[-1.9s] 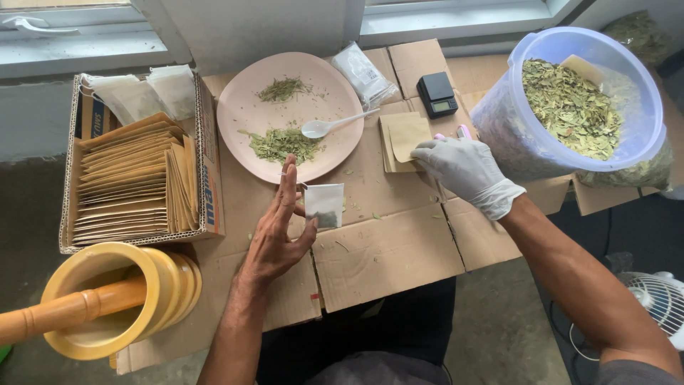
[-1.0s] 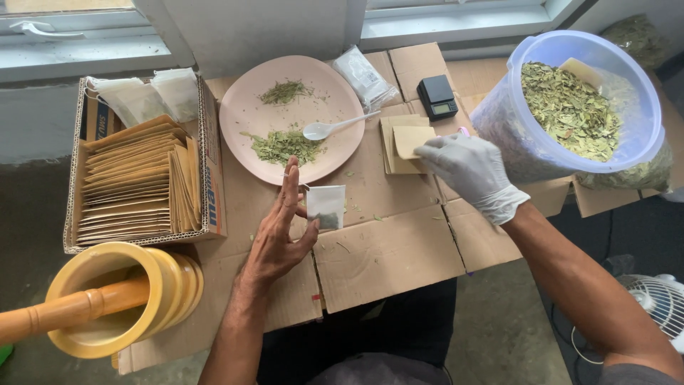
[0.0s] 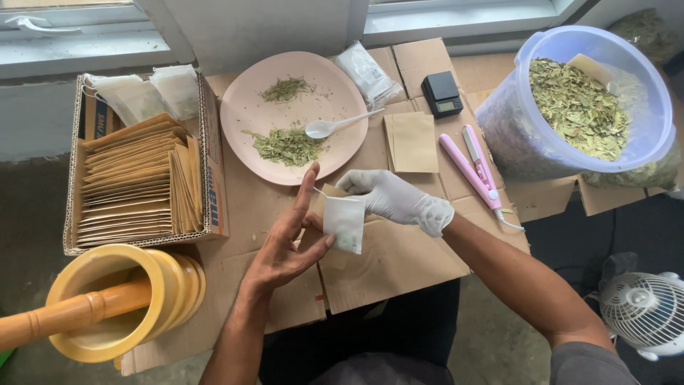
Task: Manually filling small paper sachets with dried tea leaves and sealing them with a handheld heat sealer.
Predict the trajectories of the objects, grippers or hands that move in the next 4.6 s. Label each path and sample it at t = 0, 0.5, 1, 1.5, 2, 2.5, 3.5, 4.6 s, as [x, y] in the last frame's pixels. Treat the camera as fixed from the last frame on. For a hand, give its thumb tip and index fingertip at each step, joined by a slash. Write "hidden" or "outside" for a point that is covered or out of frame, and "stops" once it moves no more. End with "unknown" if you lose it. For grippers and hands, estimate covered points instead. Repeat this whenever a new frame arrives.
white filled tea bag: [344, 225] [346, 226] [350, 208] [394, 178] [343, 200] [341, 190] hidden hidden
left hand: [333, 238]/[311, 170] [332, 241]/[320, 177] [330, 241]/[296, 170] [314, 225]/[258, 168] [329, 234]/[288, 181] [354, 235]/[333, 188] [343, 245]/[347, 195] [341, 249]/[340, 183]
right hand: [337, 213]/[330, 196] [348, 201]/[348, 187] [350, 202]/[356, 196] [397, 172]/[388, 163] [342, 220]/[339, 207] [333, 204]/[337, 203] [344, 223]/[344, 209] [355, 235]/[358, 224]

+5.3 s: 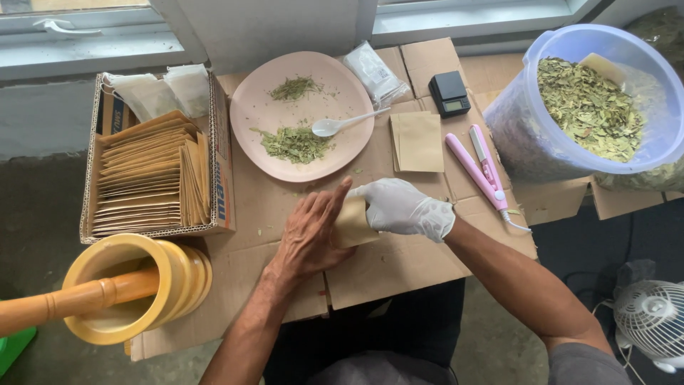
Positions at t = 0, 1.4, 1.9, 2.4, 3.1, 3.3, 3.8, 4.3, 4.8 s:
white filled tea bag: hidden [362, 190] [361, 182] [362, 183] [363, 184] [361, 185] [361, 193] [357, 187] [349, 185]
brown paper sachet: [352, 222] [341, 215] [336, 209] [335, 208] [337, 208] [334, 205] [332, 206] [331, 205] [330, 200]
left hand: [354, 243]/[348, 179] [365, 235]/[321, 166] [358, 228]/[312, 166] [355, 226]/[309, 166] [351, 226]/[315, 169] [347, 222]/[310, 168] [348, 219]/[307, 169] [346, 217]/[304, 170] [346, 218]/[310, 169]
right hand: [373, 216]/[363, 214] [364, 193]/[356, 175] [352, 187]/[353, 147] [353, 206]/[357, 184] [352, 200]/[359, 187] [355, 205]/[358, 193] [352, 205]/[364, 186] [347, 203]/[346, 178] [348, 197]/[346, 191]

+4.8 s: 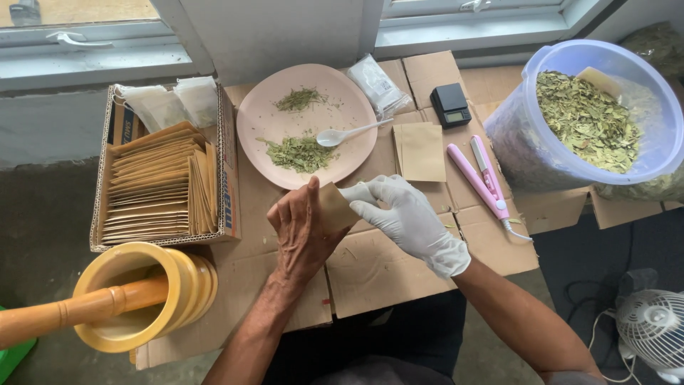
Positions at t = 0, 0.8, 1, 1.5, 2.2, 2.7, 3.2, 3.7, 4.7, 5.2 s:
left hand: [350, 227]/[315, 179] [346, 221]/[312, 180] [350, 223]/[314, 180] [349, 219]/[310, 177] [341, 215]/[312, 178] [330, 219]/[323, 188] [344, 219]/[329, 195] [301, 197]/[311, 168] [303, 205]/[322, 194] [337, 225]/[340, 212]
right hand: [353, 206]/[351, 200] [349, 217]/[342, 200] [347, 211]/[345, 198] [347, 207]/[345, 195] [339, 222]/[328, 213] [318, 237]/[307, 219] [324, 240]/[316, 221] [347, 223]/[341, 197] [370, 224]/[355, 211] [356, 236]/[337, 215]

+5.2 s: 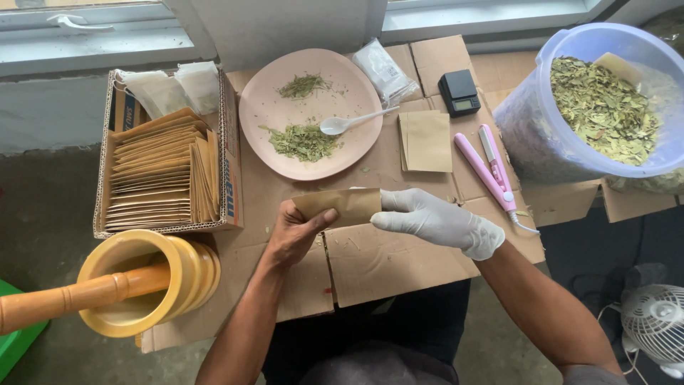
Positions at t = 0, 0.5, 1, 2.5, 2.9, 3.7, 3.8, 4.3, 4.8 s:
brown paper sachet: [338, 206] [344, 210] [343, 205] [350, 210] [345, 206] [344, 212] stops
left hand: [339, 214]/[342, 200] [349, 218]/[355, 200] [347, 208]/[355, 195] [342, 216]/[349, 211] [337, 209]/[353, 207] [341, 221]/[352, 175] [338, 218]/[351, 174] [341, 220]/[355, 177] [338, 213]/[360, 186]
right hand: [357, 225]/[338, 204] [363, 237]/[340, 210] [360, 217]/[343, 199] [362, 235]/[341, 211] [355, 228]/[336, 208] [350, 239]/[348, 199] [345, 238]/[330, 213] [361, 236]/[348, 217] [360, 228]/[344, 217]

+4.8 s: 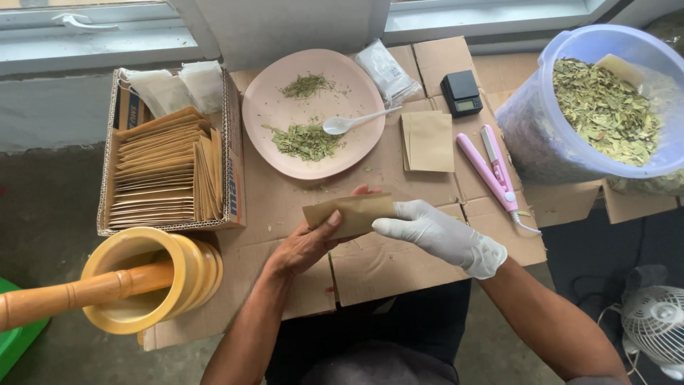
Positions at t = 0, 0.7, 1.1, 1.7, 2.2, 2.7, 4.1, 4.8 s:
brown paper sachet: [348, 215] [333, 198] [351, 211] [355, 215] [358, 210] [334, 199] [359, 213] [358, 208]
pink handheld heat sealer: [492, 172] [492, 172] [492, 172] [492, 172] [492, 172] [490, 166] [400, 200] [401, 196]
left hand: [341, 211]/[363, 185] [323, 189]/[339, 179] [337, 210]/[339, 182] [360, 199]/[358, 184] [356, 195]/[355, 199] [331, 188]/[331, 185] [360, 204]/[358, 200] [342, 193]/[350, 192]
right hand: [363, 226]/[347, 215] [359, 203]/[362, 187] [370, 202]/[374, 199] [373, 194]/[382, 199] [403, 178]/[408, 168] [470, 178]/[511, 151] [380, 212]/[384, 190] [381, 202]/[385, 185]

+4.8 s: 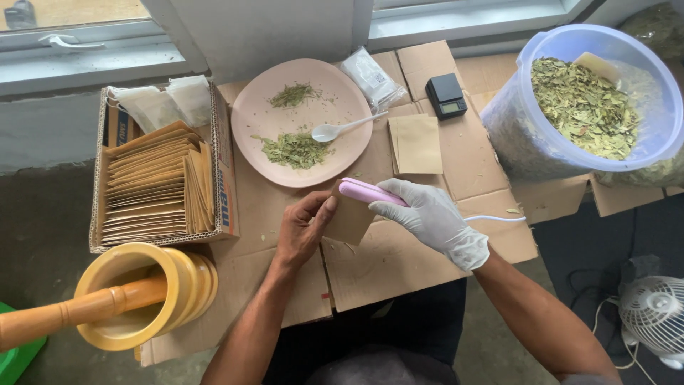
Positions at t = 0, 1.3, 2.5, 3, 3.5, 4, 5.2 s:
brown paper sachet: [349, 214] [352, 209] [348, 202] [349, 203] [348, 203] [348, 203] [346, 197]
pink handheld heat sealer: [390, 200] [393, 191] [391, 188] [391, 189] [390, 192] [388, 192] [383, 186]
left hand: [333, 200]/[341, 198] [340, 207]/[341, 205] [329, 195]/[336, 184] [328, 195]/[335, 187] [325, 192]/[334, 188] [327, 194]/[336, 190] [324, 185]/[333, 186]
right hand: [371, 207]/[375, 190] [378, 198]/[382, 179] [376, 195]/[382, 176] [375, 196]/[379, 180] [372, 198]/[373, 190] [376, 191]/[375, 195] [376, 187]/[375, 194]

